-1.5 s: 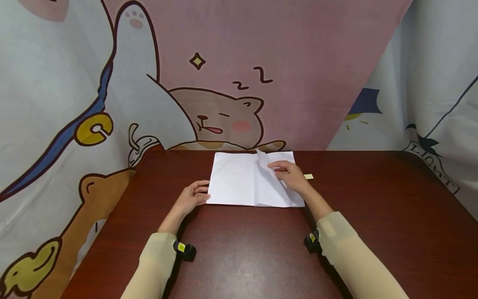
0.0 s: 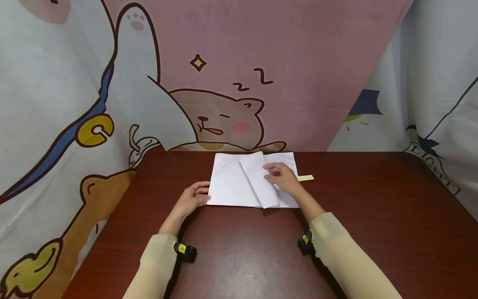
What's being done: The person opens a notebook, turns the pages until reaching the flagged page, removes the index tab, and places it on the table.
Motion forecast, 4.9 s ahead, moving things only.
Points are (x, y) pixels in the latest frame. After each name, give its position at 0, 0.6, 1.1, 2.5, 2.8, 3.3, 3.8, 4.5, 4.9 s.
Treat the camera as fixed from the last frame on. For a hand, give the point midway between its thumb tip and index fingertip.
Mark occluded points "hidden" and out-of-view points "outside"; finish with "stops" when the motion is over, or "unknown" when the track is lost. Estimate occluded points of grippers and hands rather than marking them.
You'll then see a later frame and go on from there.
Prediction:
right hand: (270, 172) (269, 173) (267, 174) (256, 175) (255, 175) (255, 180) (256, 184) (257, 178) (261, 173)

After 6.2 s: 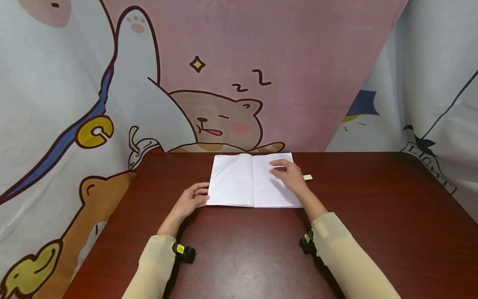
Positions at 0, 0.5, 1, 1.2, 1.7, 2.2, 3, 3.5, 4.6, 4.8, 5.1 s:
right hand: (276, 167) (283, 165) (292, 162) (295, 162) (297, 167) (298, 164) (300, 164) (297, 164) (287, 165) (285, 166) (285, 168)

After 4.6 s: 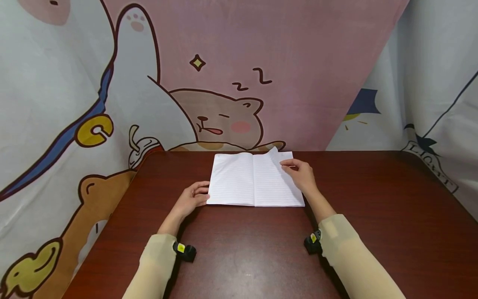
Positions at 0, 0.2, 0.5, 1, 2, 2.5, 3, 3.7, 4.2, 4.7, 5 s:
right hand: (288, 164) (285, 165) (285, 167) (282, 170) (274, 176) (269, 178) (267, 176) (262, 175) (258, 178) (254, 181) (253, 185)

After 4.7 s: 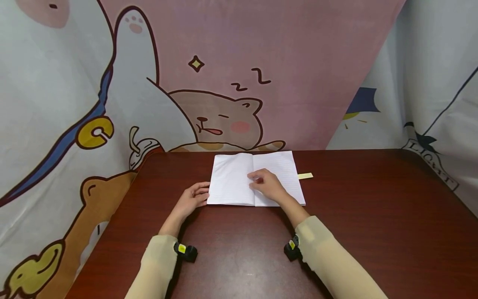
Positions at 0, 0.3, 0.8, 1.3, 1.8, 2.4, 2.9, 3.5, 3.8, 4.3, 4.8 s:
right hand: (254, 181) (253, 185) (253, 185) (253, 182) (255, 181) (258, 178) (263, 174) (273, 166) (278, 163) (286, 161) (295, 161)

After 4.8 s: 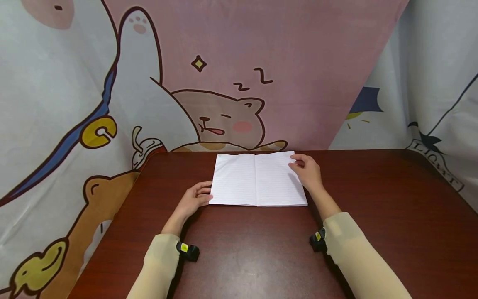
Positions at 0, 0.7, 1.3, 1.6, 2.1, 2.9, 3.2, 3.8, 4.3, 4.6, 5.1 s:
right hand: (297, 161) (302, 165) (302, 167) (302, 166) (302, 163) (302, 166) (302, 165) (300, 164) (293, 166) (290, 167) (283, 173)

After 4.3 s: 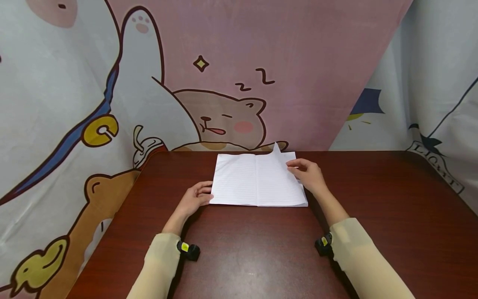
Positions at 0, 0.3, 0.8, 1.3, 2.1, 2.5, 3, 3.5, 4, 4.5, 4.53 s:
right hand: (294, 166) (291, 168) (284, 174) (278, 176) (267, 178) (259, 180) (256, 183) (258, 179) (267, 172) (278, 167) (279, 166)

